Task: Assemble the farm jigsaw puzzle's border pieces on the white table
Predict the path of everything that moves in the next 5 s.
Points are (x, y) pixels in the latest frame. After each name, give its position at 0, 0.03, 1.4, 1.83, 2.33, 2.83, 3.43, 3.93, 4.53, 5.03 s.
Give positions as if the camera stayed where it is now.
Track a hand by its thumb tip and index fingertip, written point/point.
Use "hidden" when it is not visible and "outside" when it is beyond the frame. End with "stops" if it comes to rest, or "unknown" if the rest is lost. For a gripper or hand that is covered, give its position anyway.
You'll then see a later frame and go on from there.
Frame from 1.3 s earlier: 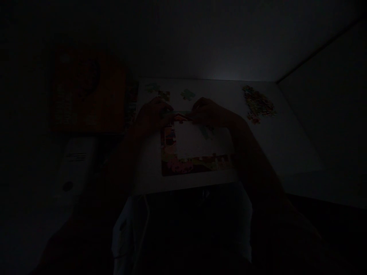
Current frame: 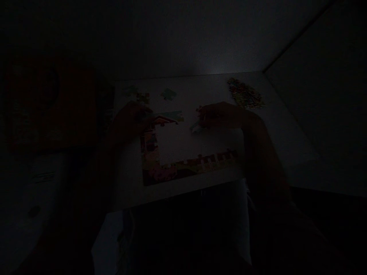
pale blue sky jigsaw piece: (130, 91) (130, 91) (130, 91) (130, 91) (130, 91) (156, 99) (192, 109) (186, 114) stops
left hand: (154, 118)/(149, 114) (154, 117)/(149, 114) (150, 114)/(150, 114) (149, 113)/(150, 113) (146, 107)/(147, 112) (125, 92)/(135, 103) (121, 87)/(137, 104) (114, 83)/(137, 104) (122, 85)/(139, 107) (114, 86)/(137, 103)
right hand: (199, 122)/(201, 120) (199, 121)/(201, 120) (211, 122)/(213, 120) (165, 102)/(171, 90) (150, 96)/(151, 86) (136, 92)/(139, 81) (190, 112)/(193, 109) (188, 113)/(188, 111) (185, 115)/(183, 108) (179, 110)/(179, 106)

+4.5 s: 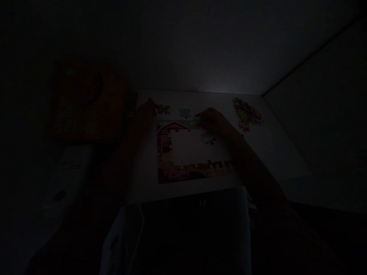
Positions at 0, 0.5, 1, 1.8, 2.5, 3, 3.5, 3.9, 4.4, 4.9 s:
teal jigsaw piece: (185, 113) (185, 113) (183, 112) (200, 114) (189, 134) stops
green and brown jigsaw piece: (163, 109) (163, 109) (163, 109) (163, 109) (163, 109) (163, 109) (174, 106) (217, 121) stops
left hand: (152, 93)/(158, 112) (146, 94)/(156, 109) (145, 92)/(158, 110) (148, 93)/(158, 111) (152, 96)/(158, 112) (154, 102)/(159, 111) (157, 107)/(161, 112) (158, 103)/(160, 113) (154, 101)/(159, 112) (155, 100)/(159, 112)
right hand: (196, 124)/(194, 118) (192, 119)/(191, 115) (184, 118)/(183, 109) (202, 117)/(202, 108) (194, 127)/(192, 125) (173, 117)/(172, 107) (174, 110)/(181, 104) (216, 116)/(220, 114) (217, 118)/(219, 117) (217, 118)/(218, 118)

